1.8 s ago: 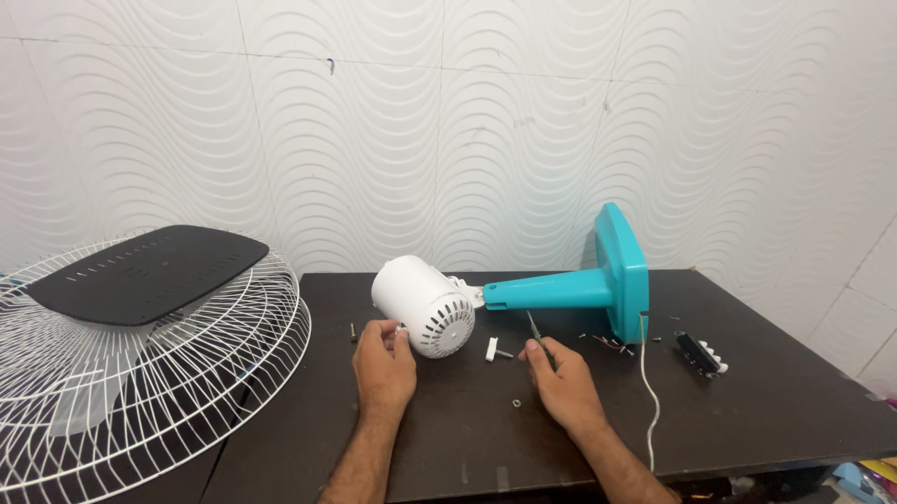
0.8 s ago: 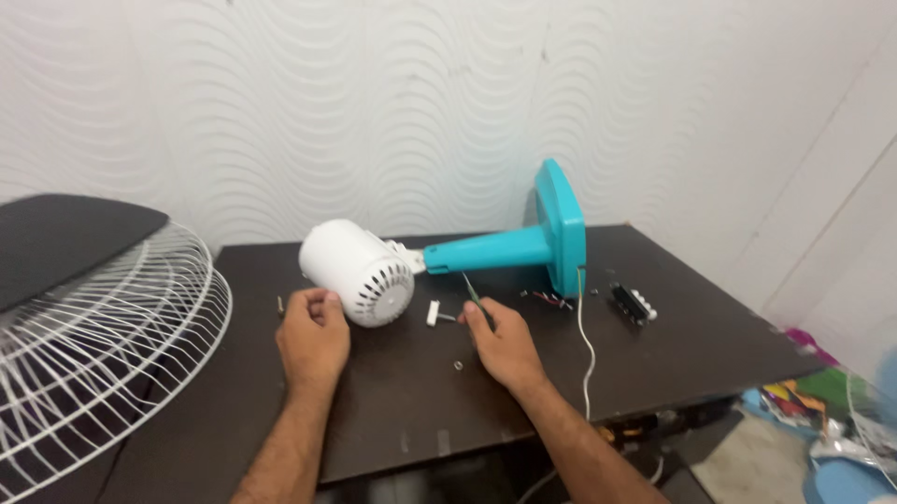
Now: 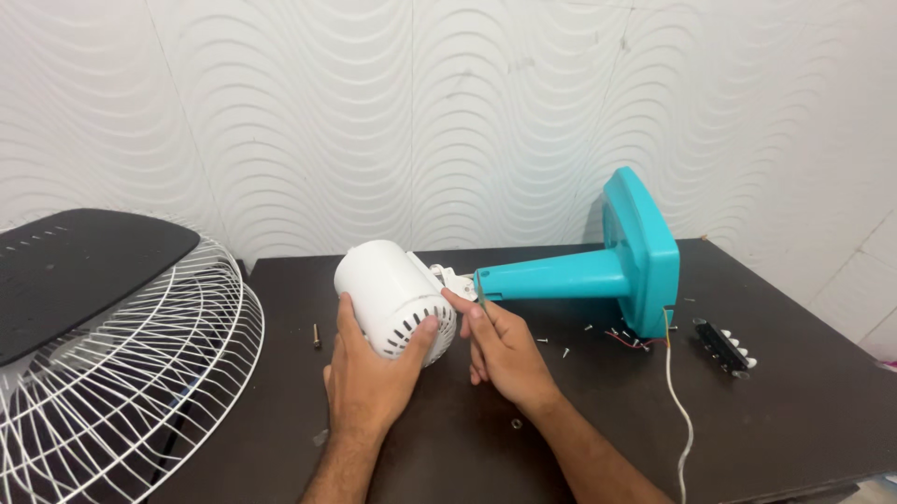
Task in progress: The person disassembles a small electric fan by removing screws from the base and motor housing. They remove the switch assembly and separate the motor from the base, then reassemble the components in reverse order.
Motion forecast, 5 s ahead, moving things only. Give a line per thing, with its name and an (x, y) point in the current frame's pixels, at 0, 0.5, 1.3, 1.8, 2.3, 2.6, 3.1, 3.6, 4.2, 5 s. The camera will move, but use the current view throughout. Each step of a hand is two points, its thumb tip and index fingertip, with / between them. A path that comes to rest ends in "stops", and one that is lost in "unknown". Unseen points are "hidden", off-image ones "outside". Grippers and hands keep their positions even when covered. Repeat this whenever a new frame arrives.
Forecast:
white fan motor housing: (394, 300) (387, 306) (365, 307) (370, 306) (358, 303) (363, 305) (365, 308) (370, 311) (367, 312) (379, 311)
green screwdriver: (484, 300) (558, 293) (563, 293) (562, 294) (563, 292) (560, 291) (564, 293) (569, 293) (573, 294) (553, 292)
left hand: (432, 332)/(340, 303) (413, 321)/(331, 306) (464, 307)/(451, 279) (455, 299)/(442, 284) (450, 324)/(447, 285) (458, 324)/(454, 286) (462, 322)/(455, 279) (466, 326)/(459, 282) (469, 327)/(462, 286) (479, 317)/(455, 289)
right hand: (475, 311)/(446, 308) (535, 288)/(536, 306) (531, 283)/(541, 294) (533, 285)/(542, 295) (533, 284)/(538, 295) (527, 284)/(534, 299) (529, 282)/(535, 296) (535, 279)/(540, 293) (546, 277)/(546, 291) (540, 278)/(523, 306)

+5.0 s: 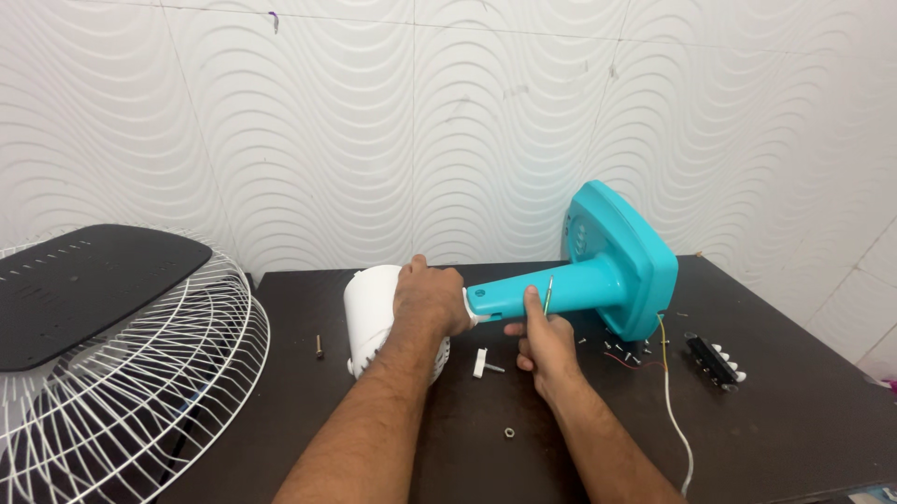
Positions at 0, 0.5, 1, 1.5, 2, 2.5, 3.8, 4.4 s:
white fan motor housing: (376, 321) (374, 316) (378, 320) (390, 321) (406, 332) (431, 325) (402, 308) (406, 306)
green screwdriver: (547, 302) (559, 300) (563, 304) (547, 308) (526, 311) (532, 306) (521, 317) (519, 317)
left hand: (474, 326)/(450, 299) (470, 338)/(463, 302) (467, 350)/(470, 306) (479, 329)/(472, 292) (423, 284)/(355, 265) (447, 295)/(363, 286) (454, 350)/(447, 305) (452, 340)/(431, 282)
right hand: (534, 288)/(517, 316) (550, 289)/(531, 313) (553, 289)/(532, 311) (522, 309)/(529, 315) (509, 308)/(509, 319) (520, 308)/(509, 320) (509, 319)/(497, 320) (507, 320)/(497, 317)

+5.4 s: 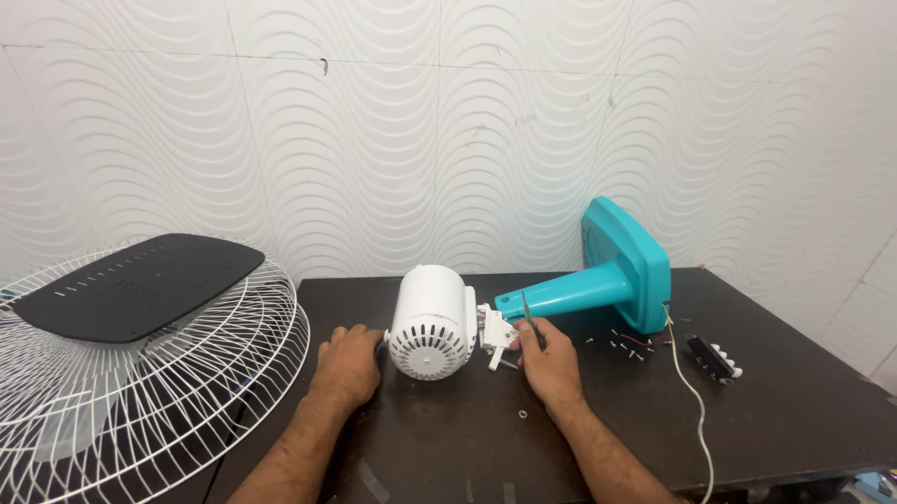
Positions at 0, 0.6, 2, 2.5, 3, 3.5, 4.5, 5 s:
green screwdriver: (534, 325) (536, 323) (534, 353) (519, 358) (523, 359) (522, 355) (535, 354) (634, 307)
black vented base plate: (140, 286) (140, 286) (140, 286) (140, 286) (145, 271) (140, 259) (287, 230) (551, 281)
left hand: (364, 362)/(380, 338) (419, 291)/(409, 272) (485, 351)/(460, 282) (287, 264)/(250, 264) (147, 325)/(115, 304) (105, 298)/(97, 274) (254, 276)/(243, 242) (511, 336)/(508, 297)
right hand: (521, 324)/(511, 328) (523, 322)/(512, 324) (516, 348)/(516, 343) (511, 360)/(513, 358) (513, 360)/(514, 360) (513, 359)/(515, 356) (522, 355)/(520, 363) (593, 301)/(603, 325)

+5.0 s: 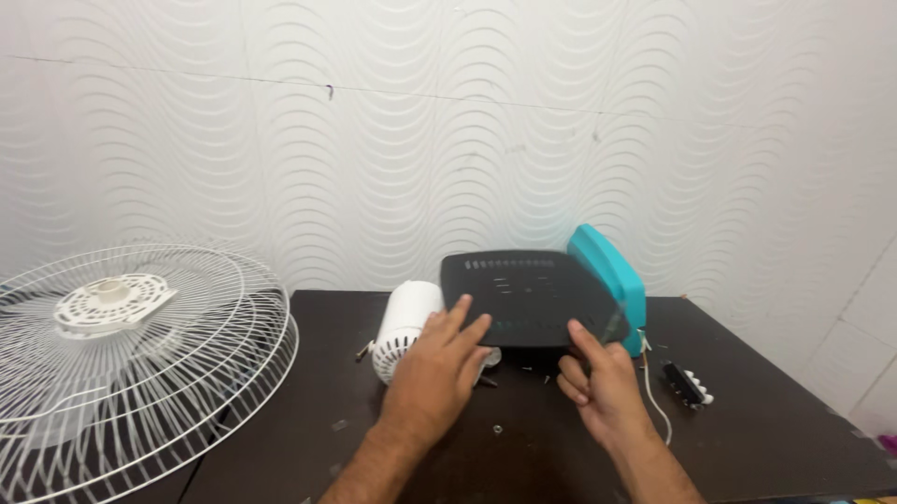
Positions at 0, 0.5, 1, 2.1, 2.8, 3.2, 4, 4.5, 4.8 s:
white fan motor housing: (406, 329) (404, 320) (377, 314) (363, 317) stops
green screwdriver: (611, 326) (748, 305) (620, 311) (560, 313) (534, 316) (523, 344) (503, 356) (511, 364) (545, 376)
black vented base plate: (530, 298) (652, 260) (529, 303) (474, 330) (442, 326) (231, 267) (222, 308) (213, 314) (213, 314)
left hand: (489, 351)/(487, 313) (444, 371)/(412, 302) (380, 368)/(371, 303) (280, 302)/(280, 287) (380, 309)/(373, 293) (177, 260)/(159, 246) (165, 308)/(127, 293) (358, 308)/(352, 290) (491, 374)/(484, 363)
right hand: (572, 319)/(582, 343) (703, 299)/(704, 306) (589, 310)/(582, 318) (536, 315)/(528, 320) (512, 311)/(506, 329) (507, 338)/(490, 338) (484, 359)/(473, 360) (492, 357)/(480, 365) (531, 369)/(525, 362)

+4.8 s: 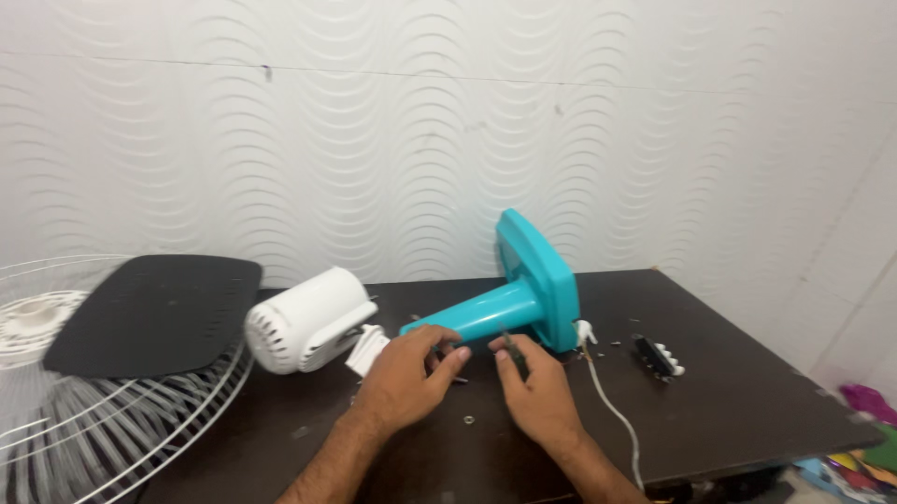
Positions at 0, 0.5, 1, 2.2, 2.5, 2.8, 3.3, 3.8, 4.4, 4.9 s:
turquoise fan stand: (520, 300) (520, 300) (526, 288) (489, 278) (486, 276) (487, 275) (486, 276) (485, 280) (486, 283) (491, 289)
green screwdriver: (516, 357) (464, 368) hidden hidden hidden hidden hidden hidden hidden hidden
bunch of small screws: hidden (506, 357) (506, 357) (497, 346) (573, 349) (579, 352) hidden hidden hidden hidden
small white cylindrical capacitor: (583, 330) (583, 330) (583, 330) (547, 318) (550, 320) (550, 320) (548, 315) (543, 314) (551, 327) (551, 327)
left hand: (460, 359)/(453, 348) (445, 273)/(457, 312) (470, 342)/(449, 312) (436, 322)/(415, 283) (433, 321)/(412, 285) (435, 320)/(414, 283) (435, 320)/(413, 284) (436, 322)/(416, 285) (436, 324)/(417, 279) (460, 368)/(433, 346)
right hand: (501, 351)/(495, 344) (605, 320)/(610, 308) (646, 361)/(649, 334) (510, 364)/(507, 336) (478, 361)/(471, 334) (506, 344)/(501, 326) (559, 342)/(554, 322) (548, 331)/(549, 313) (566, 333)/(560, 318) (570, 330)/(572, 326)

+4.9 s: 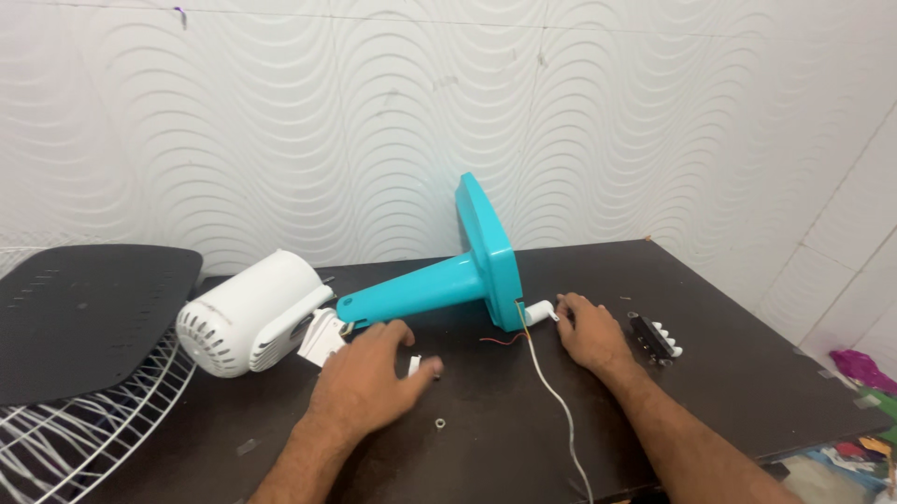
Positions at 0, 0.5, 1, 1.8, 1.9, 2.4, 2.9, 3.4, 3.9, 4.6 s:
green screwdriver: hidden (364, 416) (492, 388) hidden hidden hidden hidden hidden hidden (458, 412)
bolt with white wing head: (418, 368) (463, 375) (507, 365) (568, 351) (564, 348) (574, 337) (584, 326) (590, 322) hidden hidden
bunch of small screws: hidden hidden hidden hidden hidden hidden (581, 326) hidden hidden (596, 309)
left hand: (436, 368)/(406, 343) (466, 381)/(450, 367) (557, 352)/(559, 340) (519, 342)/(515, 344) (520, 349)/(512, 353) (524, 361)/(516, 358) (516, 376)/(516, 341) (520, 377)/(519, 345) (521, 370)/(518, 348) (533, 366)/(518, 352)
right hand: (560, 316)/(562, 311) (568, 320)/(563, 310) (584, 313)/(574, 293) (535, 395)/(558, 311) (540, 364)/(562, 310) (566, 316)/(566, 294) (539, 282)/(533, 271) (568, 329)/(571, 304) (578, 309)/(580, 296) (611, 301)/(607, 288)

